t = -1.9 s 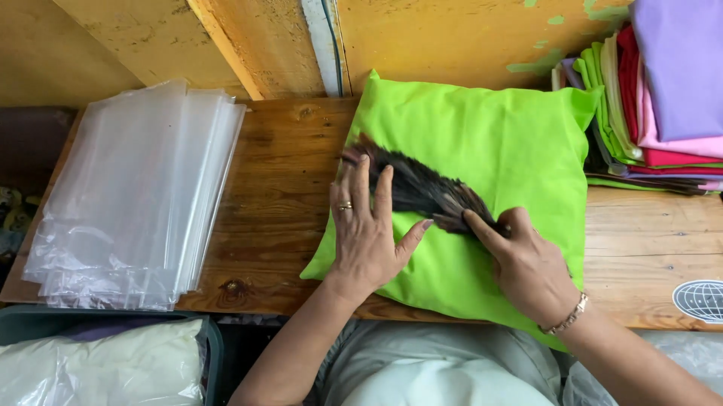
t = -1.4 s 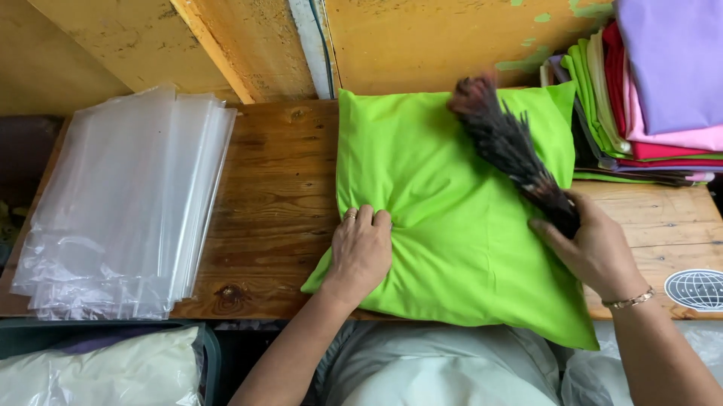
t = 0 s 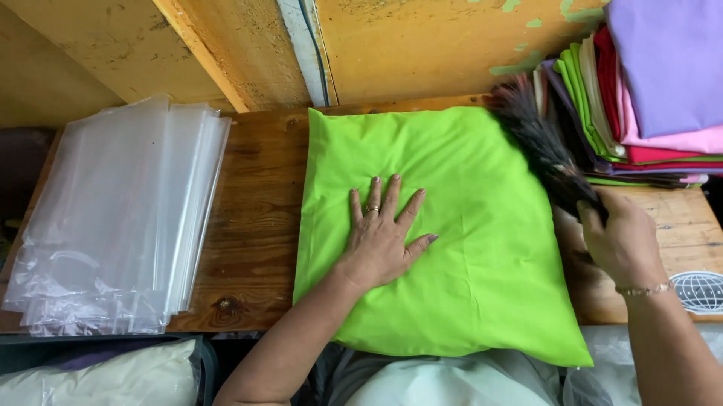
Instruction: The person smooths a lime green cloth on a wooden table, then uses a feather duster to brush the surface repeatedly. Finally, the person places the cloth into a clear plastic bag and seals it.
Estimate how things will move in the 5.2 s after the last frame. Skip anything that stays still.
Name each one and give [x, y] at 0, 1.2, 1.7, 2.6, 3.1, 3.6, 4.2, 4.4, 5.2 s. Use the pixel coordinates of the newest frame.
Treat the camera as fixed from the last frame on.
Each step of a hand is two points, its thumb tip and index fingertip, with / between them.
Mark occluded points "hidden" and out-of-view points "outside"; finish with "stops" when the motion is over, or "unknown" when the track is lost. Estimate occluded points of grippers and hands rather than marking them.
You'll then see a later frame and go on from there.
dark feather duster: [548, 152] [450, 170] [463, 208] [528, 158] [537, 165] [476, 205] [406, 213] [517, 158] [514, 196]
left hand: [433, 235]/[422, 189] [397, 197]/[367, 164] [358, 194]/[362, 190] [404, 223]/[376, 184] [402, 224]/[373, 184] [368, 208]/[364, 208] [413, 225]/[365, 173] [412, 230]/[380, 183] [403, 236]/[365, 199]
right hand: [586, 207]/[586, 199] [534, 217]/[506, 183] [516, 281]/[518, 234] [589, 223]/[578, 193] [585, 237]/[586, 206] [542, 275]/[540, 238] [492, 258]/[459, 223] [578, 222]/[566, 194] [537, 273]/[562, 227]

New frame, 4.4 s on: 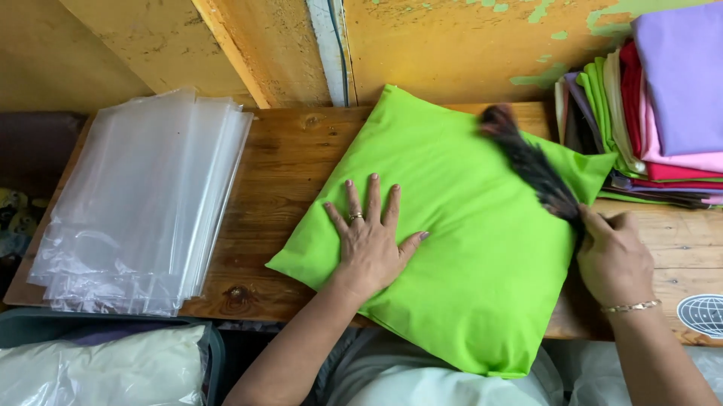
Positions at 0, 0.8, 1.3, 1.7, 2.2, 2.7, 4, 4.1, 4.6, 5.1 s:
lime green cushion: [441, 226] [443, 227] [437, 255] [445, 248] [434, 232] [440, 223] [434, 228] [431, 221] [456, 209] [458, 217]
dark feather duster: [533, 167] [528, 204] [444, 221] [552, 171] [501, 151] [427, 222] [476, 213] [479, 188] [443, 220] [512, 186]
left hand: [424, 232]/[394, 184] [414, 237]/[379, 199] [436, 252]/[406, 183] [434, 253]/[403, 198] [390, 191]/[387, 203] [444, 243]/[407, 186] [401, 250]/[371, 214] [409, 250]/[377, 216] [418, 222]/[379, 166] [414, 235]/[386, 204]
right hand: [592, 234]/[582, 206] [547, 282]/[576, 238] [536, 302]/[516, 260] [596, 230]/[593, 235] [572, 225]/[565, 191] [502, 270]/[472, 232] [563, 270]/[547, 230] [571, 237]/[546, 194] [527, 279]/[501, 239] [520, 275]/[557, 225]

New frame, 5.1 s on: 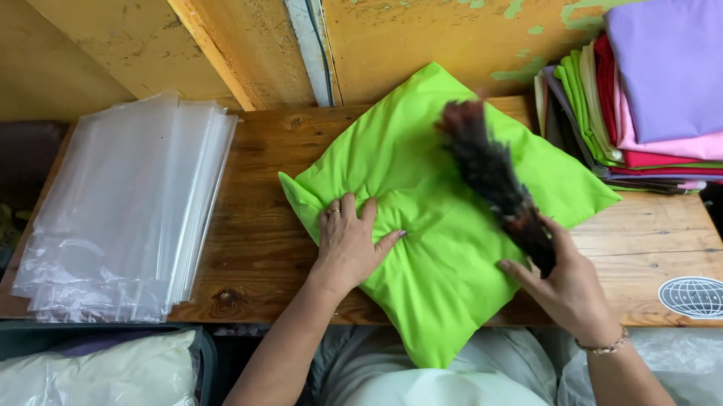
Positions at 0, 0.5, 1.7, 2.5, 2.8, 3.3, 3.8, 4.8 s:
lime green cushion: [443, 212] [435, 212] [438, 237] [446, 238] stops
dark feather duster: [495, 180] [486, 122] [455, 198] [461, 215] [416, 210] [370, 219] [444, 180] [547, 168]
left hand: [401, 232]/[372, 202] [423, 252]/[397, 210] [434, 223]/[399, 168] [440, 238]/[423, 166] [468, 291]/[477, 228] [474, 278]/[459, 230] [459, 279]/[455, 222] [429, 247]/[416, 193]
right hand: [506, 267]/[540, 216] [535, 183]/[539, 148] [531, 273]/[527, 233] [519, 273]/[523, 230] [510, 247]/[486, 218] [458, 234]/[433, 215] [525, 256]/[508, 215] [580, 245]/[587, 224]

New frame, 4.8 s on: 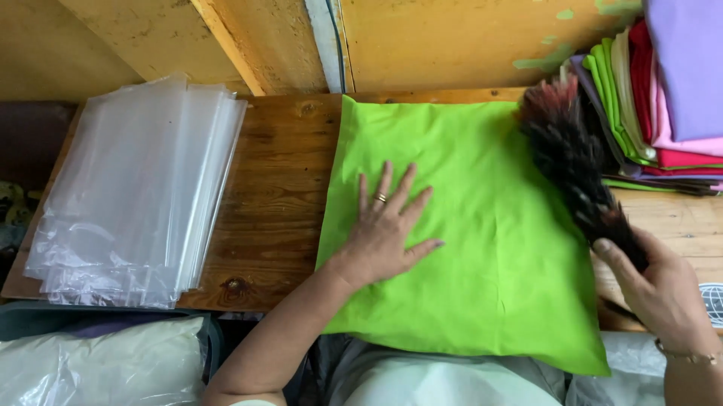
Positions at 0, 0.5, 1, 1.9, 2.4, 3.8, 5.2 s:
lime green cushion: [463, 231] [442, 214] [457, 209] [430, 204] stops
dark feather duster: [571, 164] [489, 164] [427, 205] [551, 144] [527, 133] [478, 243] [552, 148]
left hand: [444, 244]/[432, 187] [381, 205]/[375, 213] [436, 227]/[400, 169] [432, 236]/[408, 185] [431, 235]/[408, 184] [444, 297]/[439, 215] [445, 286]/[425, 213]
right hand: [602, 246]/[609, 224] [576, 218]/[555, 177] [498, 247]/[472, 210] [601, 231]/[598, 190] [601, 199]/[584, 158] [571, 308]/[546, 264] [539, 228]/[544, 224]

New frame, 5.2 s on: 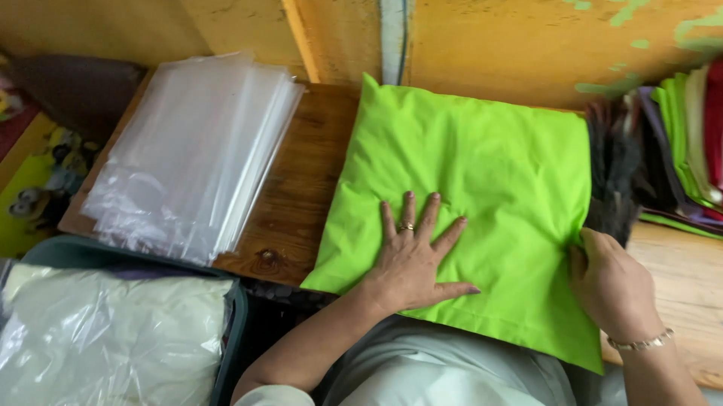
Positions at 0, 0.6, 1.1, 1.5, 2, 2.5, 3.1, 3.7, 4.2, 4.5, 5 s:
dark feather duster: [613, 169] hidden hidden hidden hidden hidden [580, 181] stops
clear plastic bag: [175, 152] [175, 152] [175, 152] [184, 153] [256, 132] [399, 173] [423, 193] [415, 193] [458, 186] [454, 190] [280, 189]
left hand: [476, 288]/[465, 216] [451, 276]/[454, 252] [240, 164]/[210, 161] [227, 167]/[225, 165] [298, 161]/[299, 158] [350, 175]/[326, 155] [362, 177]/[362, 171] [412, 202]/[420, 184] [451, 255]/[428, 202] [458, 303]/[464, 240] [371, 187]/[380, 151]
right hand: [575, 252]/[582, 249] [536, 249]/[531, 228] [462, 255]/[450, 223] [415, 242]/[408, 215] [364, 191]/[363, 174] [436, 161]/[421, 147] [479, 162]/[489, 138] [412, 226]/[429, 180] [518, 164]/[513, 159] [474, 176]/[495, 197] [470, 105]/[457, 103]

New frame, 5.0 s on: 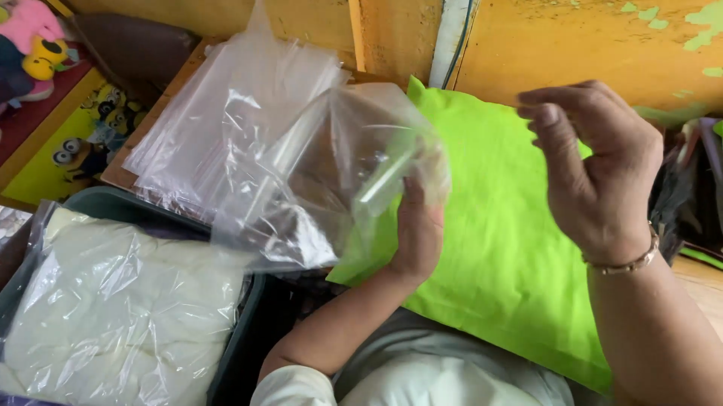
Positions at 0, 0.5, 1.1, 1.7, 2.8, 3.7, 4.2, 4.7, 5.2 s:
clear plastic bag: [322, 169] [350, 164] [363, 175] [374, 182] [370, 176] [379, 176] [373, 163] [380, 161] [369, 156]
left hand: [410, 179]/[422, 145] [431, 219]/[434, 176] [533, 329]/[537, 321] [492, 247]/[463, 218] [474, 204]/[464, 201] [468, 203]/[468, 206] [375, 138]/[375, 141] [451, 177]/[441, 181] [378, 174]/[374, 141]
right hand: [540, 104]/[523, 102] [475, 179]/[476, 159] [458, 172]/[463, 145] [479, 170]/[478, 174] [476, 178]/[476, 191] [463, 185]/[480, 205] [493, 198]/[502, 206] [473, 193]/[499, 163] [486, 202]/[483, 181]

